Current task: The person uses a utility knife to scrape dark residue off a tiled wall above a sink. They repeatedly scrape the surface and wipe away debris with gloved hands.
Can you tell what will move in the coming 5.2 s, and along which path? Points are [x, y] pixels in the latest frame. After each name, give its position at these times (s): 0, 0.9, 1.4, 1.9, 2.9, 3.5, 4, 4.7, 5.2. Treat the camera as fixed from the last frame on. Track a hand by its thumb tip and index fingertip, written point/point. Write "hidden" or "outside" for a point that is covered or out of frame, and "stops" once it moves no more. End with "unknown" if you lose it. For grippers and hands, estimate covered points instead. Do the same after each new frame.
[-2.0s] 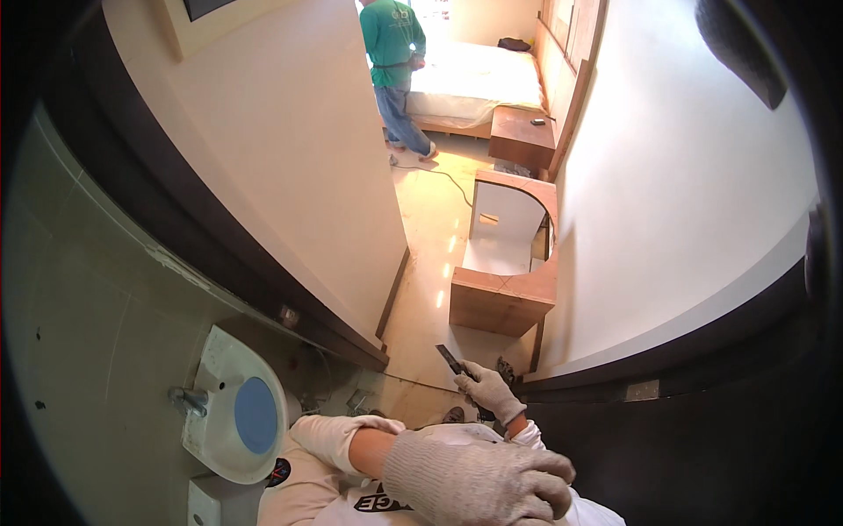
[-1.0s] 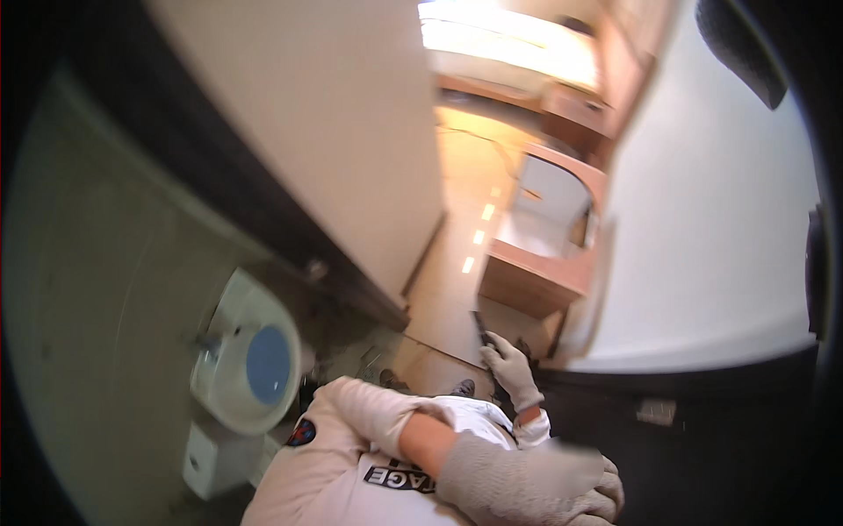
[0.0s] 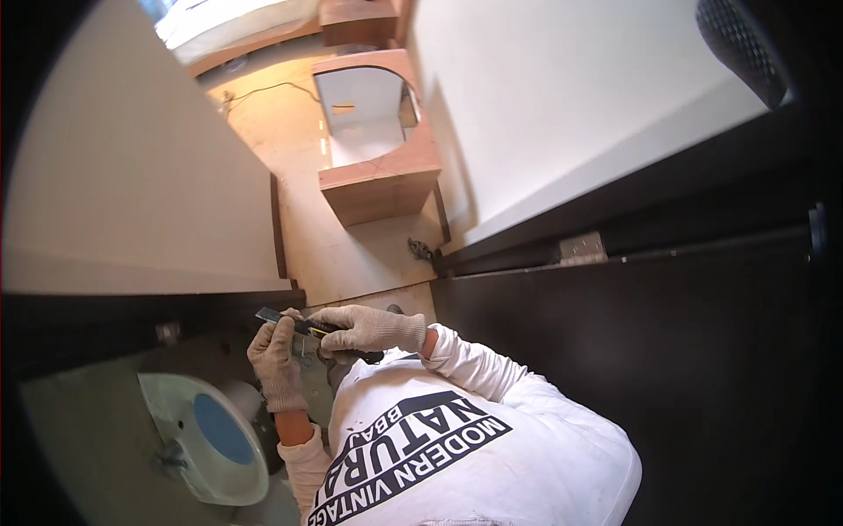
black utility knife: [311, 327] [309, 325] [316, 345] [268, 363] hidden hidden hidden hidden hidden
left hand: [287, 318]/[293, 316] [299, 310]/[298, 300] [219, 355]/[239, 357] [155, 439]/[133, 449] unknown
right hand: [322, 339]/[311, 332] [315, 335]/[316, 340] [323, 354]/[323, 356] [272, 370]/[272, 366] unknown

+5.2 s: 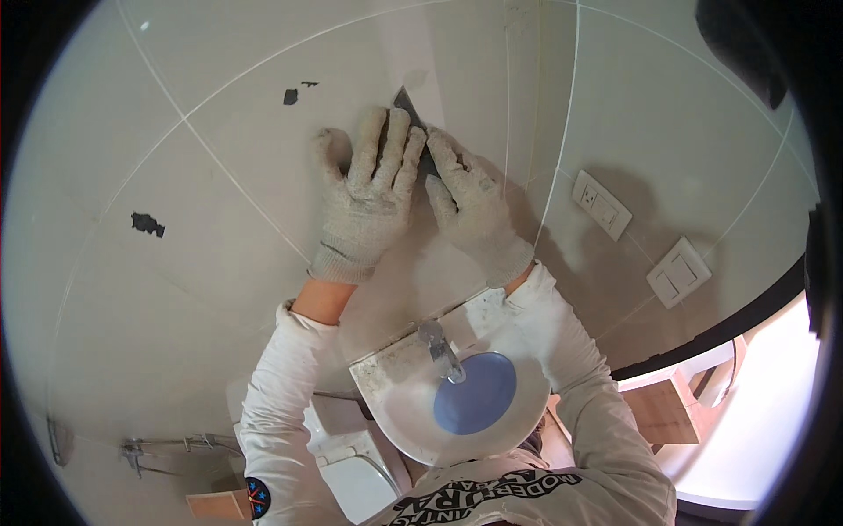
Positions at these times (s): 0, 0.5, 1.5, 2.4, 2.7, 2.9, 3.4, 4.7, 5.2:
black utility knife: [425, 150] [441, 132] [455, 120] [458, 138] [457, 141] [500, 105] [515, 106] [367, 139] [366, 152]
left hand: [413, 172]/[420, 124] [421, 159]/[429, 119] [391, 114]/[368, 97] [403, 115]/[356, 88] [403, 118]/[358, 92] [425, 86]/[386, 35] [422, 130]/[437, 77] [351, 176]/[330, 130] [347, 183]/[330, 142]
right hand: [435, 173]/[437, 126] [449, 164]/[447, 117] [480, 140]/[454, 103] [481, 149]/[457, 114] [486, 153]/[458, 118] [506, 118]/[499, 74] [510, 116]/[512, 78] [373, 166]/[361, 115] [372, 167]/[359, 123]

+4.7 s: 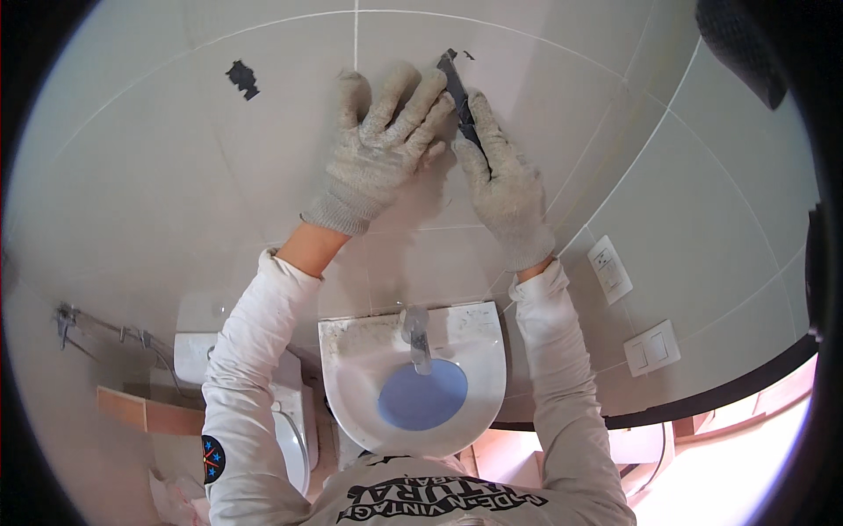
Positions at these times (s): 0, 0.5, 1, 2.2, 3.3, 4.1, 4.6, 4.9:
black utility knife: [468, 122] [462, 132] [463, 125] [478, 129] [456, 131] [524, 156] [509, 151] [548, 174]
left hand: [434, 145]/[445, 97] [429, 148]/[439, 107] [436, 139]/[444, 99] [440, 144]/[452, 111] [438, 138]/[452, 101] [451, 149]/[477, 113] [472, 151]/[505, 124] [489, 172]/[521, 150]
right hand: [460, 146]/[473, 100] [460, 146]/[468, 106] [461, 141]/[475, 99] [475, 146]/[480, 101] [460, 147]/[477, 103] [518, 171]/[539, 137] [517, 169]/[530, 134] [536, 179]/[564, 152]

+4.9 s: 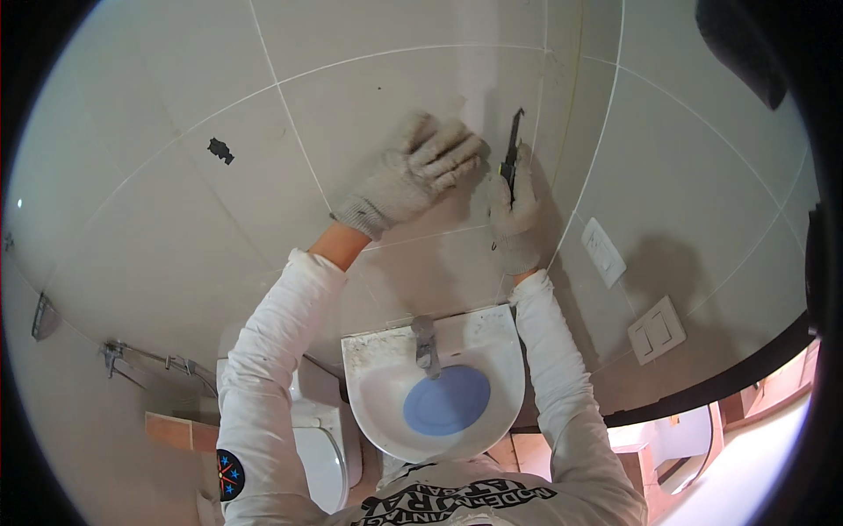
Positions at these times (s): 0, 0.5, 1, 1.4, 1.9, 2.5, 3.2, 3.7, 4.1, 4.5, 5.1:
black utility knife: [508, 168] [516, 214] [493, 186] [494, 157] [481, 146] [475, 147] [472, 148] [468, 152] [466, 154] [470, 153] [496, 175]
left hand: [450, 180]/[473, 152] [454, 169]/[441, 134] [356, 187]/[354, 162] [466, 182]/[502, 159] [460, 174]/[478, 149] [461, 166]/[468, 155] [457, 171]/[462, 155] [460, 176]/[455, 169] [456, 176]/[455, 163] [459, 173]/[453, 165] [464, 178]/[479, 149]
right hand: [496, 176]/[520, 143] [523, 225]/[496, 203] [489, 196]/[490, 157] [499, 172]/[494, 146] [485, 176]/[489, 127] [479, 179]/[482, 128] [472, 177]/[477, 128] [466, 186]/[477, 135] [461, 187]/[472, 135] [468, 186]/[479, 136] [494, 169]/[508, 140]

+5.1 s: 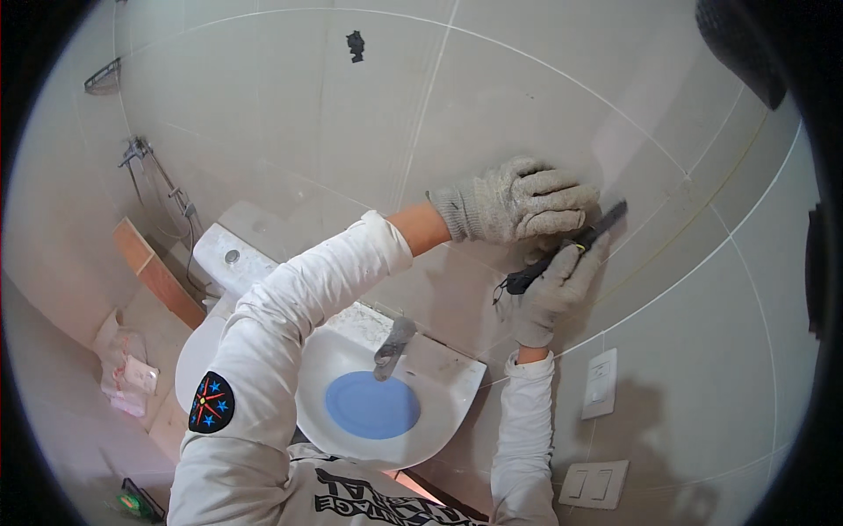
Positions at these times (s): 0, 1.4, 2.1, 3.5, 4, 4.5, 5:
black utility knife: [569, 250] [453, 137] [450, 134] [449, 120] [452, 127] stops
left hand: [541, 231]/[573, 217] [424, 107]/[400, 25] [428, 106]/[410, 22] [433, 81]/outside [439, 75]/outside [435, 66]/outside [423, 78]/outside
right hand: [572, 244]/[600, 229] [445, 162]/[454, 114] [444, 160]/[456, 116] [435, 137]/[454, 97] [445, 143]/[463, 103] [454, 142]/[471, 103] [444, 148]/[454, 105]

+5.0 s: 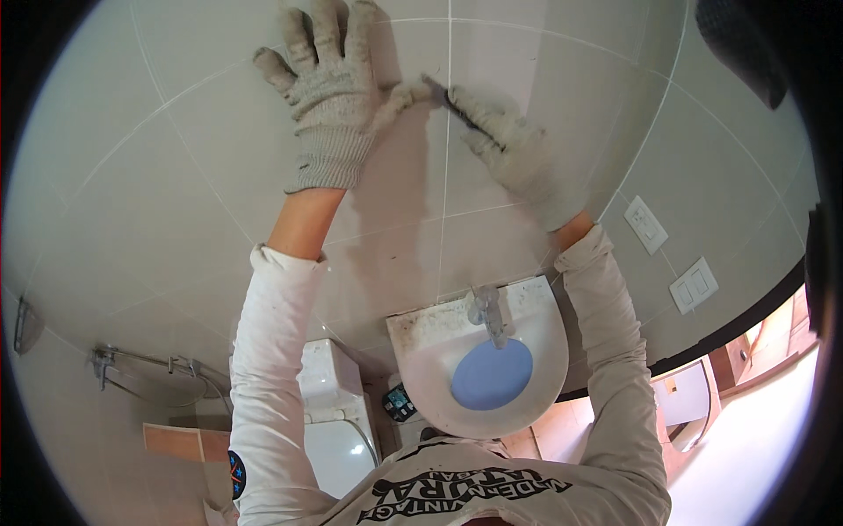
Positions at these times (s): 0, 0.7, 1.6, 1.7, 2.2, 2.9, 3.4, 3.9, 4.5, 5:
black utility knife: [468, 120] [464, 106] [480, 136] [493, 131] [497, 97] [500, 118] [477, 120] [430, 138] [445, 123] [455, 117]
left hand: [421, 82]/[346, 3] [413, 75]/[346, 3] [437, 169]/[461, 135] [452, 142]/[479, 114] [482, 138]/[495, 101] [484, 140]/[503, 101] [438, 131]/[453, 89] [270, 70]/[252, 36] stops
right hand: [468, 136]/[457, 94] [466, 124]/[452, 84] [487, 148]/[478, 124] [490, 138]/[480, 106] [505, 118]/[494, 99] [481, 138]/[489, 130] [467, 135]/[472, 141] [426, 137]/[442, 149] [435, 118]/[448, 134] [443, 114]/[459, 129]

